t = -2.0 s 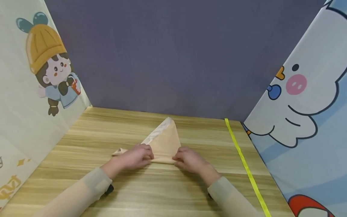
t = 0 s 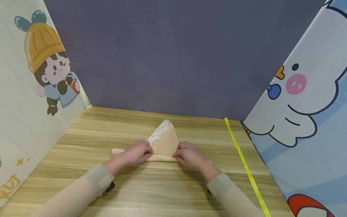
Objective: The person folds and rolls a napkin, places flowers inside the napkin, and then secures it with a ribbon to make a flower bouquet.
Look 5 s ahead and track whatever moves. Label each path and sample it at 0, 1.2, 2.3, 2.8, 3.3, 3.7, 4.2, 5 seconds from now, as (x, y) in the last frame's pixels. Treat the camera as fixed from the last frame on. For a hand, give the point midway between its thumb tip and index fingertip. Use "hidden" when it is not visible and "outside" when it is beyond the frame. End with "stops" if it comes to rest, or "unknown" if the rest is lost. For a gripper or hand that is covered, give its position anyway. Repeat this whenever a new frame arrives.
left hand: (153, 157) (154, 158) (157, 160) (157, 163) (159, 159) stops

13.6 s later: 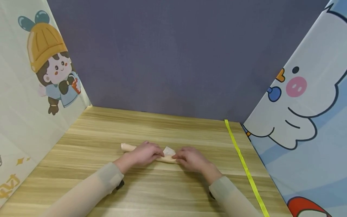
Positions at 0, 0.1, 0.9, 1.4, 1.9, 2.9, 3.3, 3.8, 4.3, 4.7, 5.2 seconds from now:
left hand: (163, 159) (163, 161) (163, 159) (163, 158) (163, 159) (163, 158) (163, 158) (166, 157) (167, 156) (167, 160) (171, 166)
right hand: (176, 161) (175, 163) (175, 160) (174, 158) (173, 160) (174, 158) (174, 159) (176, 161) (174, 166) (174, 170) (173, 171)

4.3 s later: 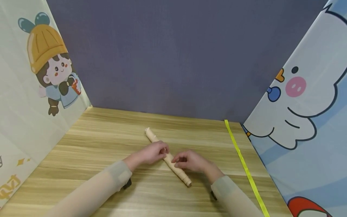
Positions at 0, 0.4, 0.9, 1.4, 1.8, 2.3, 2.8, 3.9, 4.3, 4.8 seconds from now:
left hand: (167, 156) (167, 161) (170, 166) (171, 160) stops
right hand: (174, 166) (174, 171) (172, 171) (171, 167) (172, 166) (172, 166) (173, 166) (229, 150) (245, 154) (244, 157)

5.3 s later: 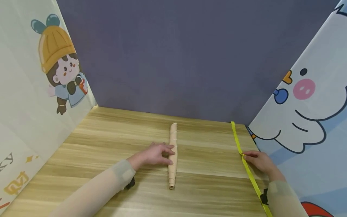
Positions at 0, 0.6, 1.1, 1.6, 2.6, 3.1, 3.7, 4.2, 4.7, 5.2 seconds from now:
yellow ribbon: (243, 158) (223, 143) (210, 133) (199, 128) (188, 131) (188, 133) (187, 135) (184, 137) (182, 138) (182, 139)
left hand: (175, 160) (175, 160) (175, 160) (175, 156) (185, 134) (183, 134) (179, 132) (173, 134) (171, 136) (169, 139)
right hand: (246, 155) (227, 141) (212, 133) (201, 129) (192, 131) (191, 134) (188, 133) (192, 140) (195, 141) (194, 143)

